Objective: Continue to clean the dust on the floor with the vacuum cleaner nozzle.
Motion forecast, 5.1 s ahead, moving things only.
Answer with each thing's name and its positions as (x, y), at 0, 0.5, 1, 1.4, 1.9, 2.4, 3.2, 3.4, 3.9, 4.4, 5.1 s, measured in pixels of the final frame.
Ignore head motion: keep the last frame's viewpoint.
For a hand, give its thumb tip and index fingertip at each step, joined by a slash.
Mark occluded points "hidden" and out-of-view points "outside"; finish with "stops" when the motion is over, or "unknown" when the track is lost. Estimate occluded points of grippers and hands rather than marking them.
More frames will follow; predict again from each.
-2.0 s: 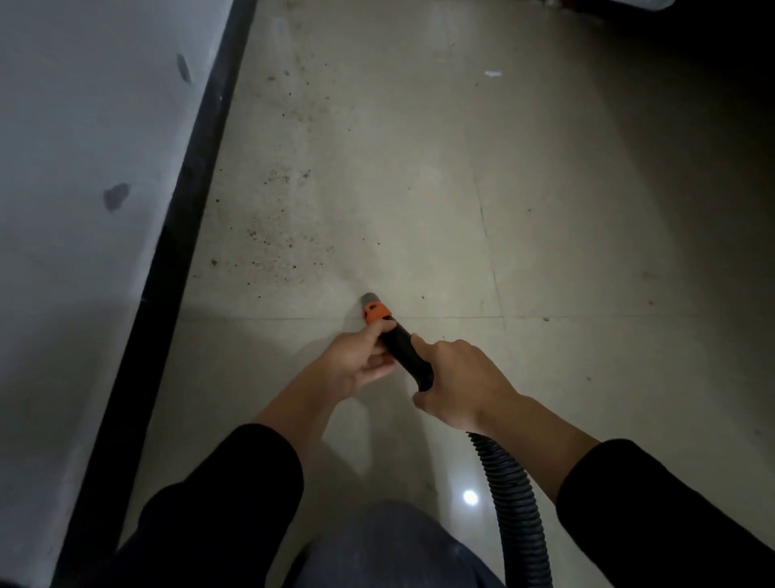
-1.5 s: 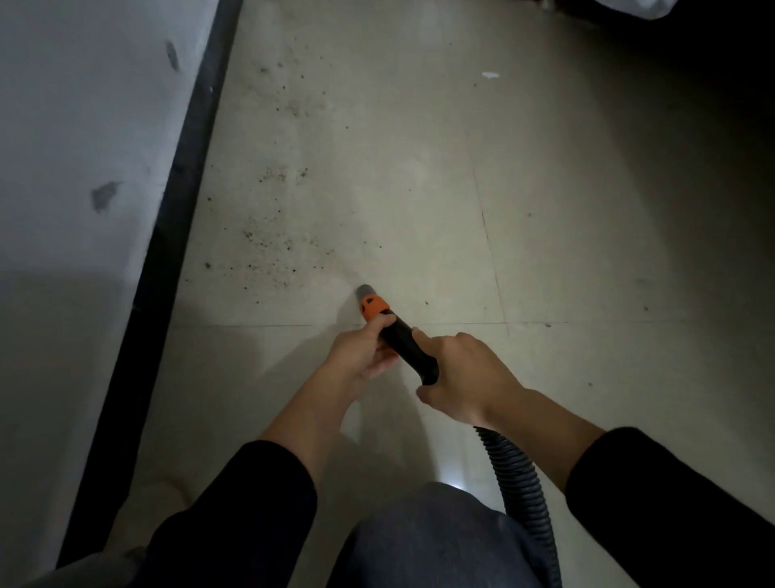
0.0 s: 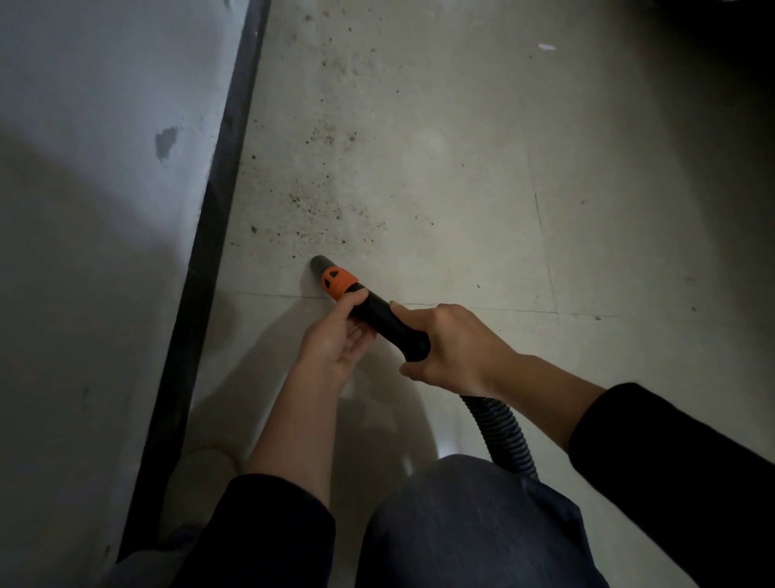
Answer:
vacuum hose with black and orange nozzle: (384, 320) (364, 312) (419, 304) (444, 288) (464, 267) (448, 268) (397, 286) (382, 289) (342, 299) (314, 308) (292, 293)
left hand: (369, 294)/(369, 301) (347, 287)/(348, 292) (404, 277)/(404, 285) (430, 261)/(432, 272) (455, 241)/(451, 253) (437, 241)/(434, 254) (383, 259)/(382, 269) (367, 263)/(369, 272) (326, 274)/(328, 282) (299, 284)/(300, 291) (275, 265)/(282, 275)
right hand: (401, 358)/(386, 304) (382, 347)/(365, 298) (433, 341)/(406, 278) (459, 321)/(435, 261) (476, 293)/(457, 244) (461, 294)/(437, 239) (414, 317)/(383, 258) (402, 321)/(368, 262) (363, 333)/(319, 275) (337, 340)/(290, 283) (312, 323)/(270, 264)

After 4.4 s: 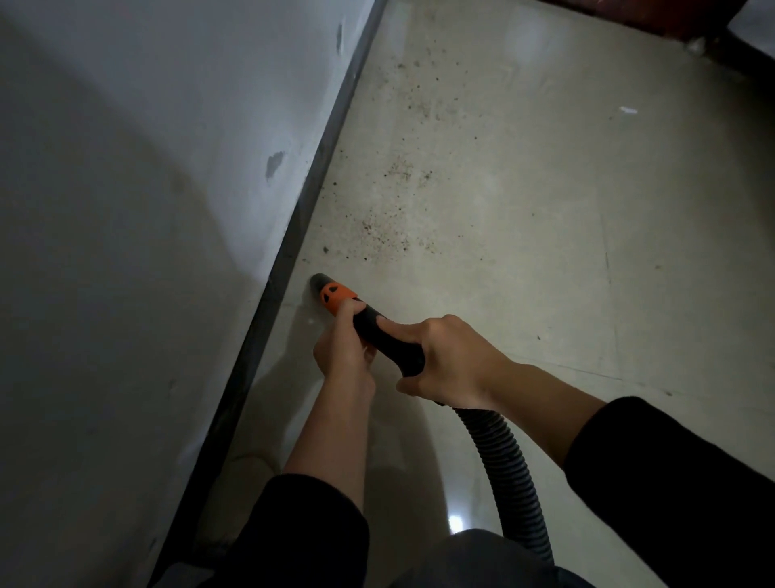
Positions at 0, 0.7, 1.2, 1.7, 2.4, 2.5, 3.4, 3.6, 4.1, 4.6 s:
vacuum hose with black and orange nozzle: (381, 336) (360, 317) (407, 317) (433, 324) (371, 363) (366, 361) (387, 303) (407, 299) (460, 312) (490, 308)
left hand: (368, 309)/(366, 315) (347, 287)/(349, 297) (396, 290)/(396, 296) (420, 297)/(419, 306) (352, 333)/(351, 341) (348, 333)/(347, 340) (378, 273)/(376, 284) (398, 272)/(396, 282) (449, 285)/(446, 294) (482, 280)/(479, 292)
right hand: (404, 372)/(366, 308) (379, 351)/(348, 287) (424, 350)/(397, 283) (453, 359)/(421, 293) (398, 407)/(356, 338) (392, 407)/(354, 336) (404, 337)/(379, 270) (423, 332)/(397, 270) (473, 342)/(455, 276) (506, 336)/(489, 278)

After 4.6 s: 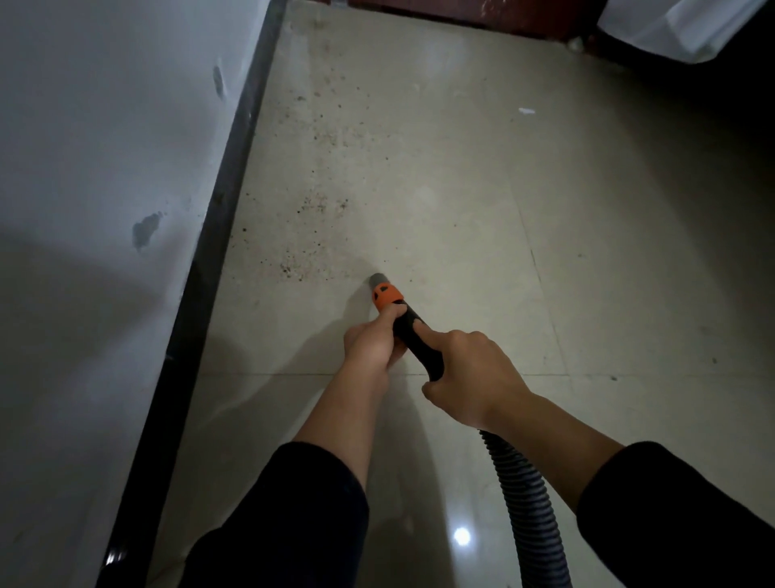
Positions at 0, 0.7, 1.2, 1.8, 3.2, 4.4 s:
vacuum hose with black and orange nozzle: (415, 339) (430, 316) (408, 326) (368, 332) (274, 343) (321, 328)
left hand: (405, 309)/(404, 322) (419, 289)/(419, 301) (394, 297)/(393, 309) (353, 301)/(353, 314) (254, 313)/(254, 322) (309, 296)/(306, 309)
right hand: (432, 369)/(405, 310) (447, 342)/(419, 286) (423, 354)/(392, 293) (381, 364)/(348, 299) (291, 376)/(246, 315) (333, 355)/(301, 303)

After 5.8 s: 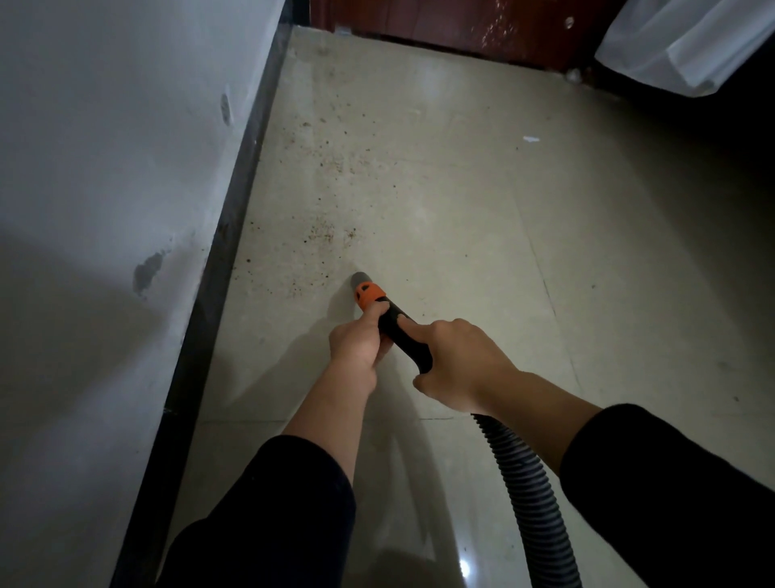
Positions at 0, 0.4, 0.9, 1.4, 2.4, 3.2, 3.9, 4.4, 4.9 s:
vacuum hose with black and orange nozzle: (402, 333) (380, 332) (345, 343) (308, 342) (293, 325) (360, 322) (392, 259) (418, 249) (430, 264)
left hand: (387, 307)/(388, 318) (365, 305)/(364, 317) (328, 313)/(329, 325) (289, 313)/(291, 324) (278, 297)/(280, 304) (348, 294)/(349, 305) (382, 245)/(379, 255) (407, 234)/(402, 247) (418, 245)/(409, 263)
right hand: (423, 362)/(388, 304) (398, 363)/(366, 310) (362, 374)/(323, 316) (325, 372)/(282, 317) (308, 353)/(273, 298) (377, 350)/(348, 298) (415, 275)/(388, 235) (438, 258)/(412, 215) (452, 278)/(420, 234)

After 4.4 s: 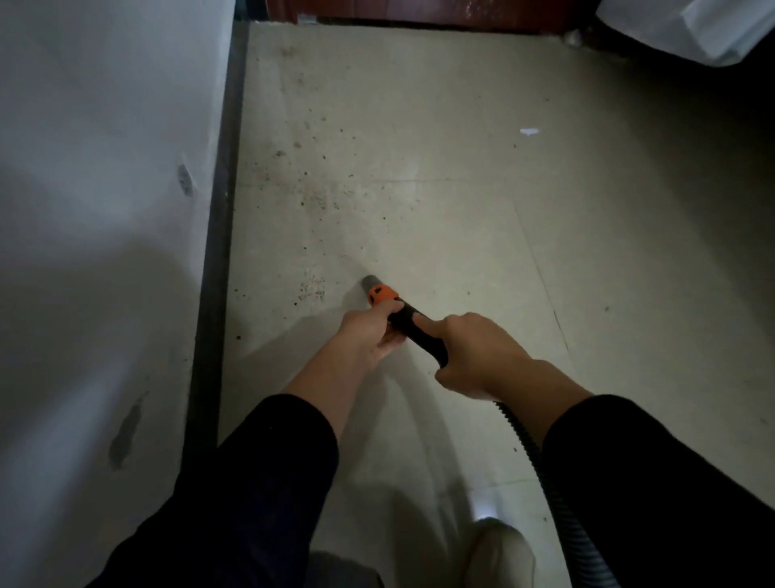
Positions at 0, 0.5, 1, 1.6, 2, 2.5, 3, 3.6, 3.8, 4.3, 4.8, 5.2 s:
vacuum hose with black and orange nozzle: (415, 330) (430, 347) (380, 363) (330, 375) (297, 376) (330, 354) (360, 334) (325, 340) (304, 345) (270, 334) (310, 321) (343, 319)
left hand: (402, 307)/(398, 315) (415, 321)/(407, 332) (361, 339)/(362, 349) (310, 352)/(314, 358) (279, 355)/(287, 361) (315, 331)/(321, 337) (345, 309)/(350, 315) (307, 316)/(311, 324) (288, 322)/(296, 331) (255, 313)/(262, 321) (296, 298)/(303, 306) (330, 295)/(333, 303)
right hand: (438, 353)/(405, 299) (456, 376)/(417, 323) (407, 392)/(360, 335) (358, 400)/(306, 353) (326, 398)/(276, 352) (354, 377)/(317, 331) (382, 358)/(352, 319) (345, 361)/(307, 318) (325, 367)/(292, 328) (289, 353)/(260, 319) (323, 343)/(297, 303) (358, 345)/(330, 297)

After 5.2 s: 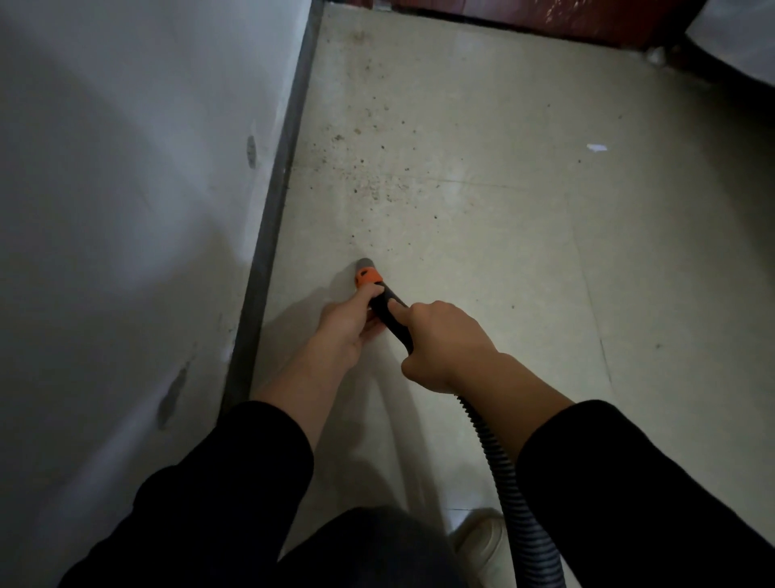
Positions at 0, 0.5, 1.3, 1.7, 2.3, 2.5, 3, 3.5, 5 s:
vacuum hose with black and orange nozzle: (391, 315) (430, 314) (429, 283) (390, 261) (421, 286) (403, 289) (417, 248) (444, 234) (486, 245)
left hand: (380, 289)/(379, 297) (420, 290)/(418, 301) (414, 264)/(414, 277) (374, 247)/(380, 254) (400, 270)/(404, 280) (380, 275)/(384, 285) (405, 225)/(408, 241) (431, 215)/(432, 227) (476, 228)/(474, 242)
right hand: (408, 344)/(384, 291) (449, 343)/(427, 294) (462, 299)/(432, 266) (418, 271)/(393, 249) (456, 301)/(402, 266) (432, 306)/(381, 270) (441, 257)/(417, 235) (471, 243)/(445, 219) (513, 259)/(489, 233)

